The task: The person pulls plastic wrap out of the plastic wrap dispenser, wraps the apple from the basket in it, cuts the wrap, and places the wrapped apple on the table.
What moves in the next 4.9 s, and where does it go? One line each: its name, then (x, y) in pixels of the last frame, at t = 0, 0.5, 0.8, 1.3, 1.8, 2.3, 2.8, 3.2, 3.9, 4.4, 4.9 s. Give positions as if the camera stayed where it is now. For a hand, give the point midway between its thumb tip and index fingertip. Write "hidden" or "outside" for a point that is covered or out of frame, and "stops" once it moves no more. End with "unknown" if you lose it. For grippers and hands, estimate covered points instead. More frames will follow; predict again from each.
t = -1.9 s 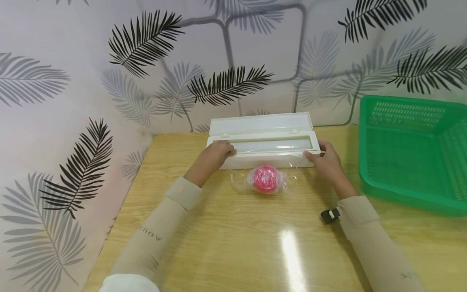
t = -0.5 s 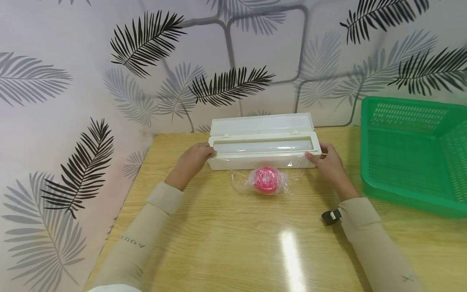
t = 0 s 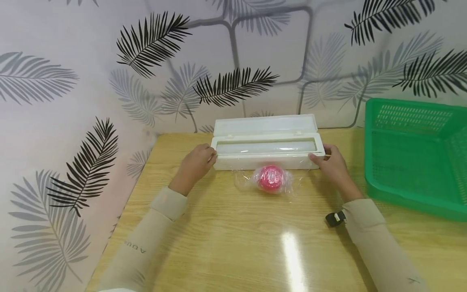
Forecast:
pink-red apple: (271, 178) (271, 178) (271, 178) (269, 193) (266, 198) (266, 198) (266, 198) (266, 198) (272, 198) (276, 196) (281, 182)
clear plastic wrap sheet: (269, 174) (269, 174) (268, 175) (268, 184) (265, 193) (262, 199) (262, 199) (269, 198) (276, 198) (276, 196) (281, 182)
left hand: (219, 155) (231, 157) (230, 160) (226, 172) (217, 189) (215, 209) (224, 213) (241, 193) (271, 193) (278, 193) (279, 179)
right hand: (311, 148) (305, 152) (304, 155) (310, 159) (309, 178) (309, 201) (303, 211) (302, 207) (288, 193) (278, 188) (287, 167)

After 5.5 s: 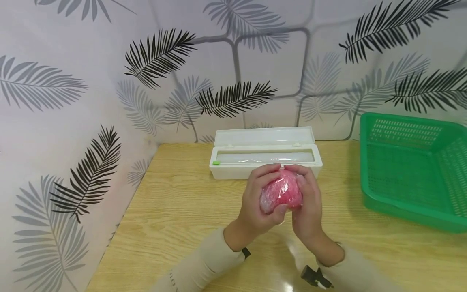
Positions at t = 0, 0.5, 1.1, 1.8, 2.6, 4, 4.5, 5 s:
pink-red apple: (282, 191) (278, 198) (279, 194) (280, 198) (284, 206) (277, 205) stops
clear plastic wrap sheet: (282, 191) (278, 198) (279, 194) (280, 198) (284, 206) (277, 205) stops
left hand: (280, 186) (273, 189) (271, 173) (270, 178) (286, 213) (269, 183) (270, 192) (277, 199)
right hand: (289, 170) (286, 176) (286, 175) (289, 184) (292, 185) (278, 195) (281, 197) (288, 190)

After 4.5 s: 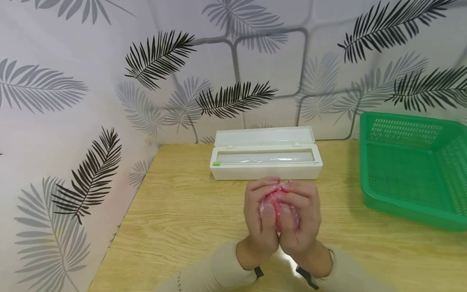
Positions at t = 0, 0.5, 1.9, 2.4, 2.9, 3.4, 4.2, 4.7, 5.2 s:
pink-red apple: (278, 206) (278, 205) (286, 205) (289, 208) (296, 200) (282, 199) (280, 208) (278, 199) (278, 202)
clear plastic wrap sheet: (278, 206) (278, 205) (286, 205) (289, 208) (296, 200) (282, 199) (280, 208) (278, 199) (278, 202)
left hand: (270, 191) (276, 199) (273, 188) (277, 191) (290, 197) (281, 183) (271, 189) (268, 175) (270, 175)
right hand: (281, 196) (288, 189) (300, 188) (304, 193) (310, 181) (285, 189) (285, 187) (273, 190) (270, 197)

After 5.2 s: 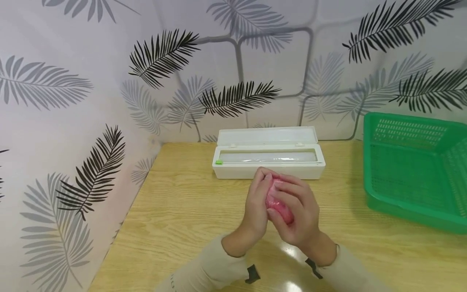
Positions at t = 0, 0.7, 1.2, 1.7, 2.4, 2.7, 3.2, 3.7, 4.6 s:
pink-red apple: (280, 202) (288, 206) (286, 204) (281, 198) (281, 192) (282, 194) (276, 186) stops
clear plastic wrap sheet: (280, 202) (288, 206) (286, 204) (281, 198) (281, 192) (282, 194) (276, 186) stops
left hand: (273, 175) (283, 198) (289, 203) (276, 188) (278, 185) (279, 196) (271, 187) (268, 188) (268, 183)
right hand: (272, 196) (287, 186) (286, 180) (274, 180) (276, 174) (281, 173) (282, 178) (284, 185) (278, 182)

